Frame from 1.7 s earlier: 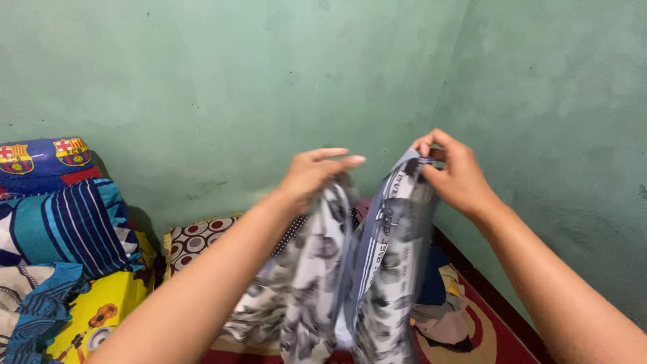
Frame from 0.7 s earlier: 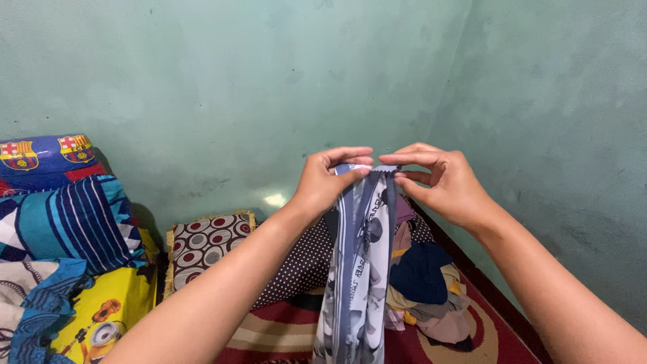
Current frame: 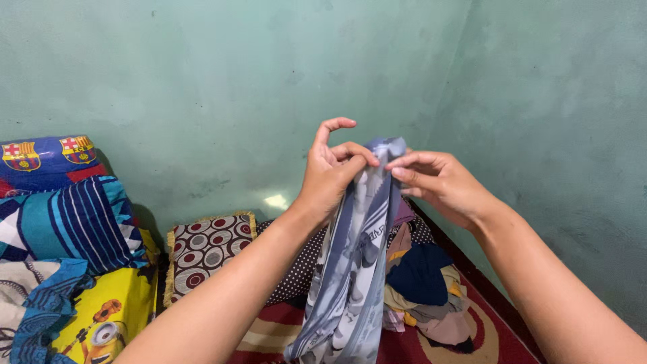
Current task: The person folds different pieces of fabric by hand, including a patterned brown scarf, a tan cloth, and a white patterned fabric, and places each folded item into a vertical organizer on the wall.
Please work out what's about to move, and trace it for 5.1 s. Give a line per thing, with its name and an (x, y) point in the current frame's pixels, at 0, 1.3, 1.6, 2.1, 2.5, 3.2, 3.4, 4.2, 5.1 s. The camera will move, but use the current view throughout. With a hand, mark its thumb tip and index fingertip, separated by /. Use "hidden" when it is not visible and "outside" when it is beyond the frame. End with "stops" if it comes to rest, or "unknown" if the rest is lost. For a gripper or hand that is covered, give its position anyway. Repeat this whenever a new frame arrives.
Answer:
white and grey floral scarf: (354, 258) (359, 253) (364, 251) (353, 231) (341, 232) (343, 247) (334, 260) (399, 227) (351, 260)
left hand: (365, 157)/(352, 126) (222, 170)/(235, 168) (226, 163)/(226, 161) (216, 133)/(208, 129) (201, 125)/(201, 121) (251, 110)/(248, 105) (358, 133)/(357, 125) (283, 273)/(283, 265) (341, 197)/(337, 188)
right hand: (400, 170)/(391, 168) (522, 144)/(519, 138) (528, 137)/(527, 132) (528, 133)/(525, 129) (516, 136)/(514, 130) (452, 108)/(450, 99) (358, 172)/(352, 140) (466, 69)/(460, 64) (362, 187)/(368, 183)

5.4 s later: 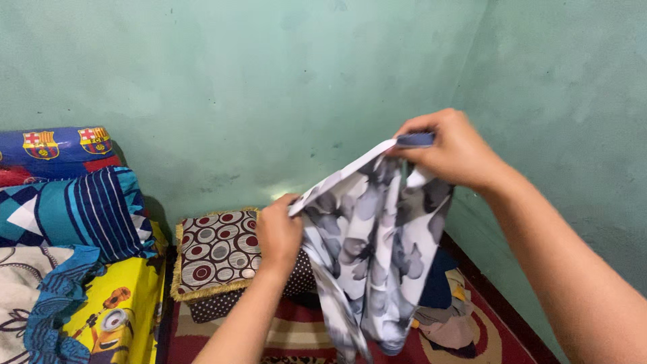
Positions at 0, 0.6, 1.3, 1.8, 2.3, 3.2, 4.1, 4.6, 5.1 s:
white and grey floral scarf: (374, 238) (431, 243) (416, 246) (427, 251) (396, 284) (363, 275) (366, 275) (388, 238) (419, 239)
left hand: (292, 214)/(296, 196) (201, 225)/(200, 220) (389, 210)/(380, 211) (301, 264)/(304, 261) (246, 234)/(243, 237) (362, 177)/(368, 174) (379, 183)/(372, 180) (297, 243)/(308, 233) (283, 263)/(258, 257)
right hand: (392, 154)/(395, 152) (516, 131)/(516, 130) (433, 152)/(435, 147) (477, 144)/(473, 142) (420, 244)/(406, 236) (368, 196)/(374, 199) (413, 182)/(407, 177) (469, 141)/(467, 136) (521, 131)/(519, 126)

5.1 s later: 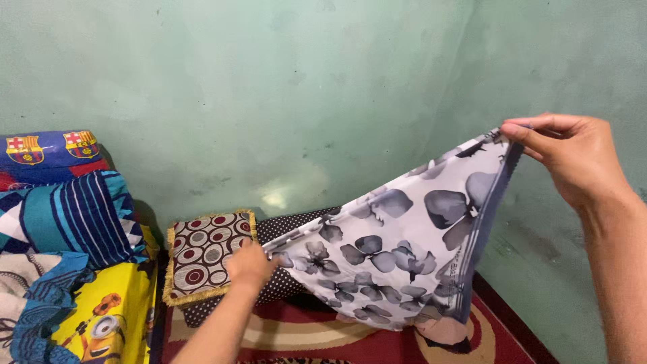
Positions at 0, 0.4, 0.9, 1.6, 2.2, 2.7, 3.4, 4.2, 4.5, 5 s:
white and grey floral scarf: (414, 238) (372, 259) (350, 236) (353, 232) (362, 261) (364, 293) (364, 262) (396, 228) (365, 251) (312, 245)
left hand: (279, 264)/(254, 258) (228, 196)/(219, 197) (210, 180)/(199, 178) (181, 156)/(192, 158) (328, 167)/(330, 176) (346, 179)/(354, 187) (359, 212)/(359, 173) (362, 235)/(349, 227) (319, 207)/(309, 191) (256, 160)/(250, 144)
right hand: (511, 131)/(509, 127) (528, 173)/(524, 171) (507, 179)/(507, 179) (525, 163)/(517, 164) (393, 161)/(381, 155) (364, 185)/(362, 174) (392, 173)/(388, 137) (451, 140)/(452, 120) (437, 167)/(428, 153) (389, 208)/(392, 206)

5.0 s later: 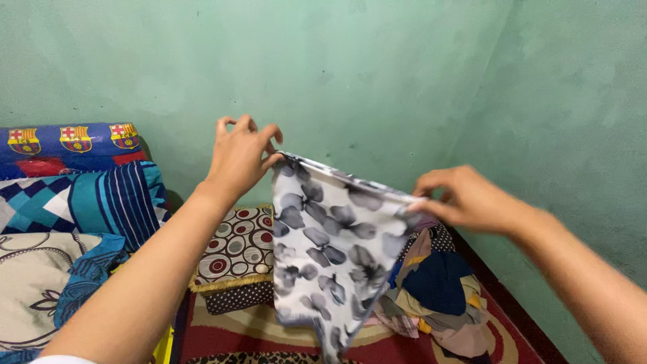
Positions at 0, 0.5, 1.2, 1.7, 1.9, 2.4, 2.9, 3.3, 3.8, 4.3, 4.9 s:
white and grey floral scarf: (334, 243) (334, 254) (371, 248) (375, 230) (370, 235) (376, 228) (361, 234) (381, 239) (381, 211) (351, 226) (310, 158)
left hand: (283, 158)/(278, 142) (330, 163)/(331, 157) (350, 167)/(342, 151) (356, 142)/(353, 153) (364, 137)/(363, 150) (380, 138)/(379, 144) (378, 134)/(381, 142) (375, 138)/(386, 140) (384, 125)/(397, 115) (341, 153)/(324, 139) (325, 260)/(323, 251)
right hand: (413, 210)/(416, 209) (355, 297)/(355, 288) (410, 188)/(396, 183) (414, 158)/(412, 135) (410, 153)/(410, 135) (403, 131)/(393, 134) (401, 171)/(388, 159) (389, 160)/(376, 144) (391, 125)/(404, 94) (355, 142)/(353, 131) (279, 27)/(273, 13)

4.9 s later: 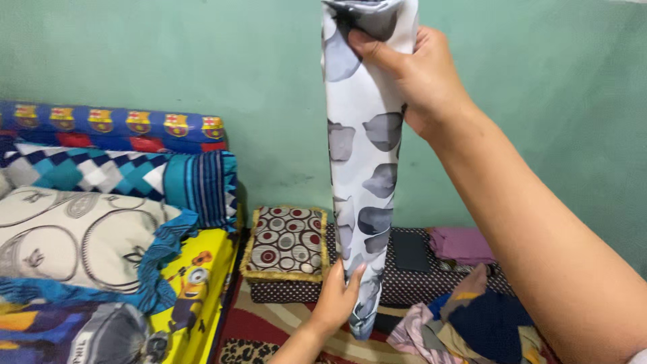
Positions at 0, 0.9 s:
white and grey floral scarf: (364, 167) (244, 238)
left hand: (362, 268)/(361, 259) (255, 282)/(244, 278)
right hand: (357, 46)/(353, 34) (201, 143)/(186, 133)

